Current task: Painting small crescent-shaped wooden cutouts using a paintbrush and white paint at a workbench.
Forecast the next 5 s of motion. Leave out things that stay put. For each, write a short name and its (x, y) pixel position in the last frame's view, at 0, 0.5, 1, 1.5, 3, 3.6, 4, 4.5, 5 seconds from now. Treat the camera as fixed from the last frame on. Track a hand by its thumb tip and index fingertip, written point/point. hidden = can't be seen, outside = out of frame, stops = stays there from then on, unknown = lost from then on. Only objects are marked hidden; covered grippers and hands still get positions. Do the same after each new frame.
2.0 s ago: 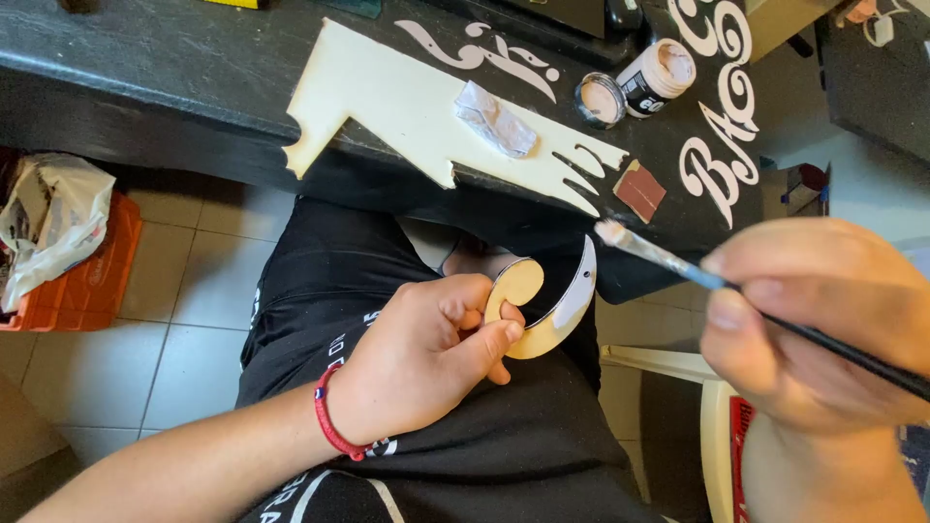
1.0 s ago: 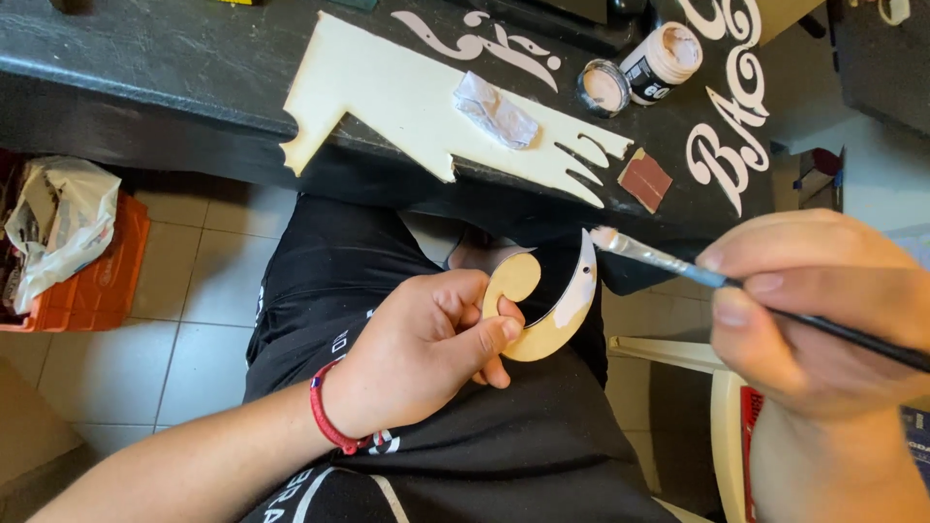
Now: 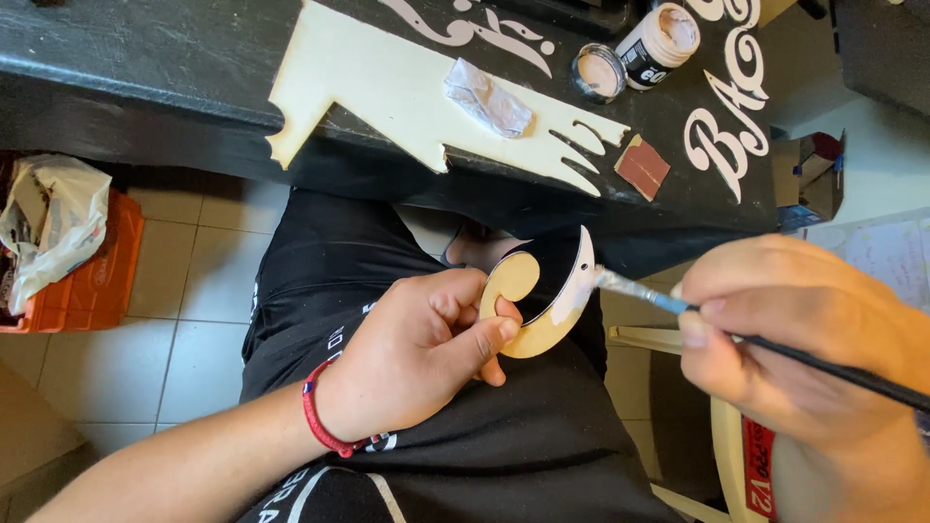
crescent-shaped wooden cutout: (557, 320) (554, 321) (553, 324) (550, 328) (538, 312) stops
black and blue paintbrush: (734, 331) (730, 319) (732, 320) (740, 300) (679, 378) (665, 434) (629, 431) (739, 368) (691, 368)
left hand: (518, 322)/(503, 338) (514, 321)/(498, 338) (512, 325)/(502, 342) (508, 327)/(497, 348) (503, 315)/(492, 339) (505, 314)/(492, 335) (502, 308)/(496, 321) stops
right hand: (680, 322)/(711, 312) (680, 314)/(716, 303) (687, 310)/(703, 300) (700, 292)/(716, 273) (636, 353)/(656, 345) (631, 422)/(634, 409) (601, 429)/(619, 416) (704, 358)/(708, 341) (653, 358)/(657, 338)

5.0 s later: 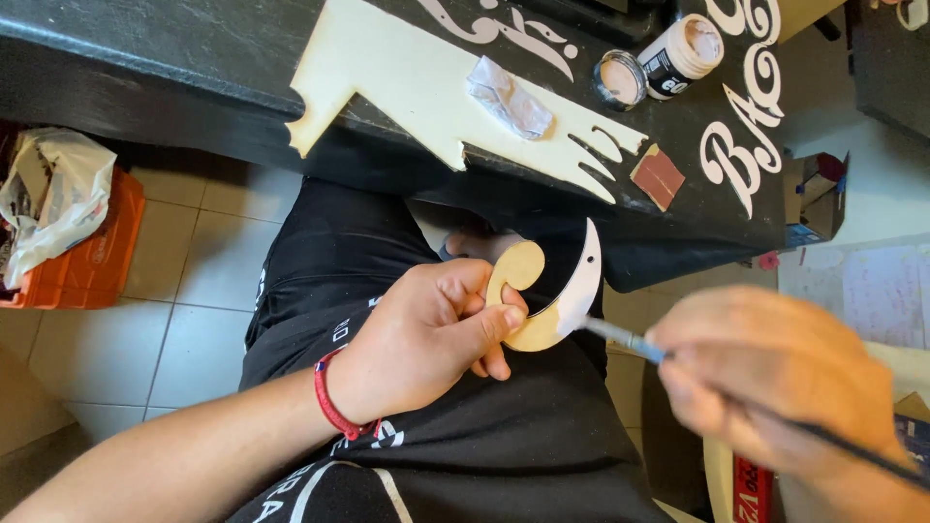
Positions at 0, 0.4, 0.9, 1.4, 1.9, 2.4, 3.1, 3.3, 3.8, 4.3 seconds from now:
crescent-shaped wooden cutout: (562, 315) (563, 309) (557, 286) (497, 266) (440, 249) (465, 235) (575, 238) (570, 232) (564, 234) (562, 237)
black and blue paintbrush: (719, 382) (738, 332) (794, 120) (823, 8) outside (924, 41) (754, 307) (729, 310) (722, 325) (752, 338)
left hand: (524, 311)/(513, 323) (526, 308)/(517, 321) (503, 272)/(509, 298) (438, 248)/(447, 238) (364, 230)/(367, 222) (399, 248)/(392, 241) (508, 261)/(493, 274) (505, 259)/(490, 268) (500, 258)/(478, 272) (491, 260)/(472, 271)
right hand: (679, 369)/(685, 350) (693, 329)/(703, 314) unknown

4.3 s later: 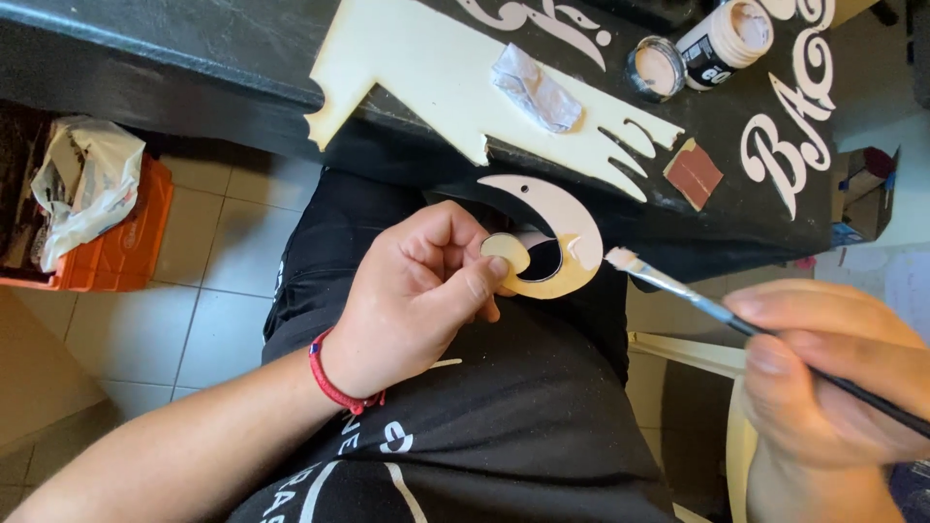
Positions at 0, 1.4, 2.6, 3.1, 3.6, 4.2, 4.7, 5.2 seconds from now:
crescent-shaped wooden cutout: (580, 237) (586, 242) (581, 213) (594, 218) (591, 216) (598, 224) (588, 235) (573, 237)
black and blue paintbrush: (788, 352) (782, 354) (764, 387) (788, 371) (709, 395) (764, 384) (812, 371) (731, 351)
right hand: (760, 338)/(807, 341) (748, 338)/(788, 335) (728, 371)/(761, 361) (738, 351)/(777, 344) (678, 371)/(712, 366) (721, 375)/(764, 362) (791, 362)/(831, 361) (689, 328)/(723, 327)

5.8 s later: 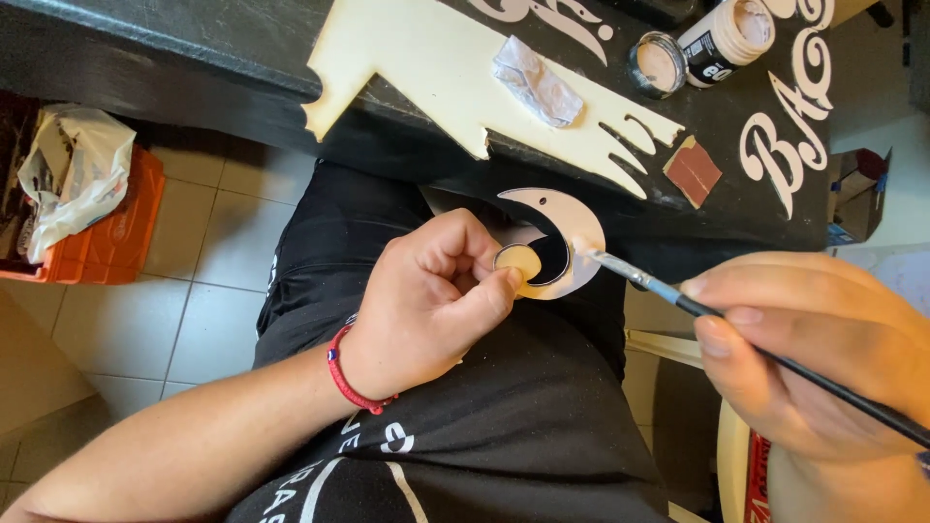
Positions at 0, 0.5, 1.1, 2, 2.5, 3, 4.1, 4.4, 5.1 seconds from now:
crescent-shaped wooden cutout: (583, 240) (585, 243) (583, 241) (586, 239) (588, 240) (588, 238) (562, 174) (565, 178) (632, 174)
black and blue paintbrush: (748, 336) (763, 328) (743, 340) (743, 351) (754, 365) (729, 372) (789, 332) (791, 302) (700, 277)
left hand: (516, 273)/(487, 285) (518, 277)/(489, 287) (516, 277)/(486, 288) (517, 277)/(487, 288) (517, 277)/(486, 289) (517, 277)/(486, 289) (539, 261)/(533, 273) (540, 269)/(495, 283) (608, 291)/(525, 296)
right hand: (710, 321)/(745, 310) (730, 329)/(772, 320) (710, 329)/(740, 316) (709, 341)/(742, 324) (721, 359)/(759, 346) (699, 367)/(723, 350) (808, 335)/(791, 322) (839, 336)/(812, 312) (623, 267)/(689, 254)

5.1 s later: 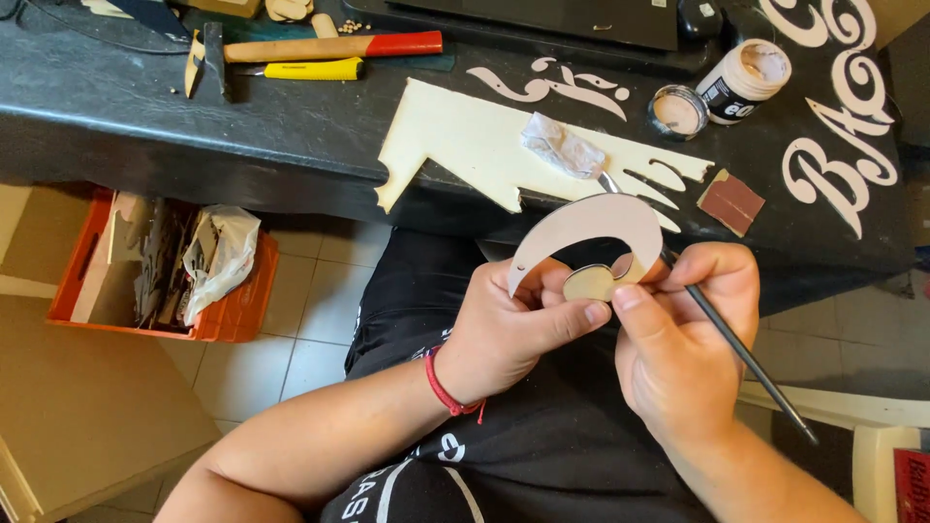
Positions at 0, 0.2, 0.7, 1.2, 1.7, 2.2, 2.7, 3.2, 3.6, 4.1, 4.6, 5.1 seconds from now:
crescent-shaped wooden cutout: (618, 215) (632, 191) (614, 225) (590, 253) (546, 224) (551, 223) (551, 225) (555, 234) (559, 242) (560, 246) (564, 252) (574, 261)
black and blue paintbrush: (697, 298) (714, 276) (728, 267) (719, 278) (713, 426) (682, 425) (722, 410) (720, 427) (728, 417) (734, 429) (782, 412) (755, 424)
left hand: (606, 313)/(537, 321) (593, 328)/(561, 319) (533, 314)/(559, 311) (533, 347)/(559, 332) (497, 322)/(529, 316) (502, 324)/(529, 317) (503, 326)/(533, 322) (505, 331)/(533, 324) (507, 334)/(535, 329) (509, 334)/(536, 332) (508, 339)/(537, 336) (514, 343)/(542, 349)
right hand: (626, 294)/(686, 278) (639, 274)/(705, 260) (648, 287)/(702, 261) (649, 295)/(691, 267) (732, 484)/(693, 413) (673, 442)/(657, 405) (727, 430)/(705, 375) (732, 449)/(687, 393) (740, 424)/(696, 384) (759, 447)/(698, 403) (801, 441)/(740, 396) (794, 458)/(729, 410)

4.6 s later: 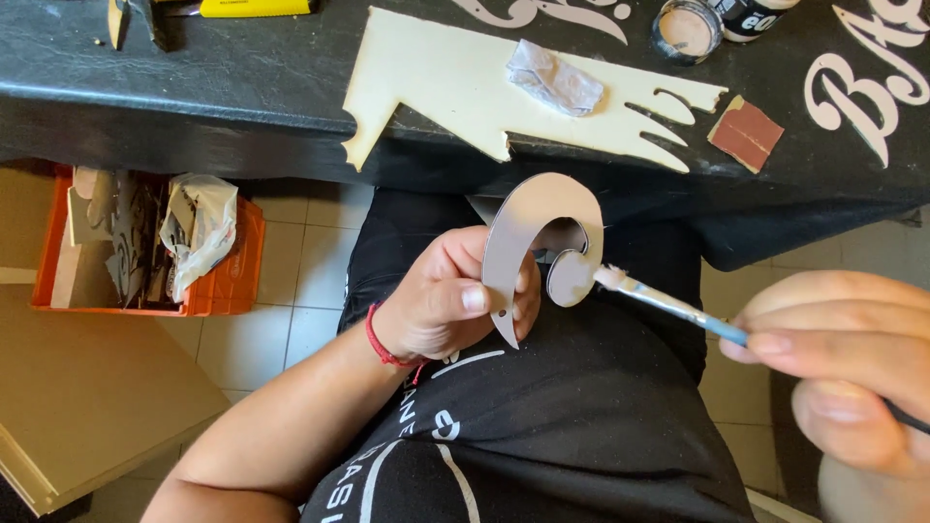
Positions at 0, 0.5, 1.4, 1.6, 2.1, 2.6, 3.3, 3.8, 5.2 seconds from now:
crescent-shaped wooden cutout: (549, 195) (561, 205) (538, 210) (546, 215) (545, 208) (548, 215) stops
black and blue paintbrush: (799, 362) (768, 378) (728, 402) (744, 397) (809, 410) (805, 376) (850, 394) (821, 376) (773, 405)
right hand: (820, 392)/(751, 346) (813, 414)/(739, 362) (747, 402)/(691, 375) (753, 401)/(710, 374) (854, 460)/(781, 392) (845, 415)/(784, 350) (861, 398)/(823, 364) (884, 419)/(816, 353) (809, 426)/(754, 375)

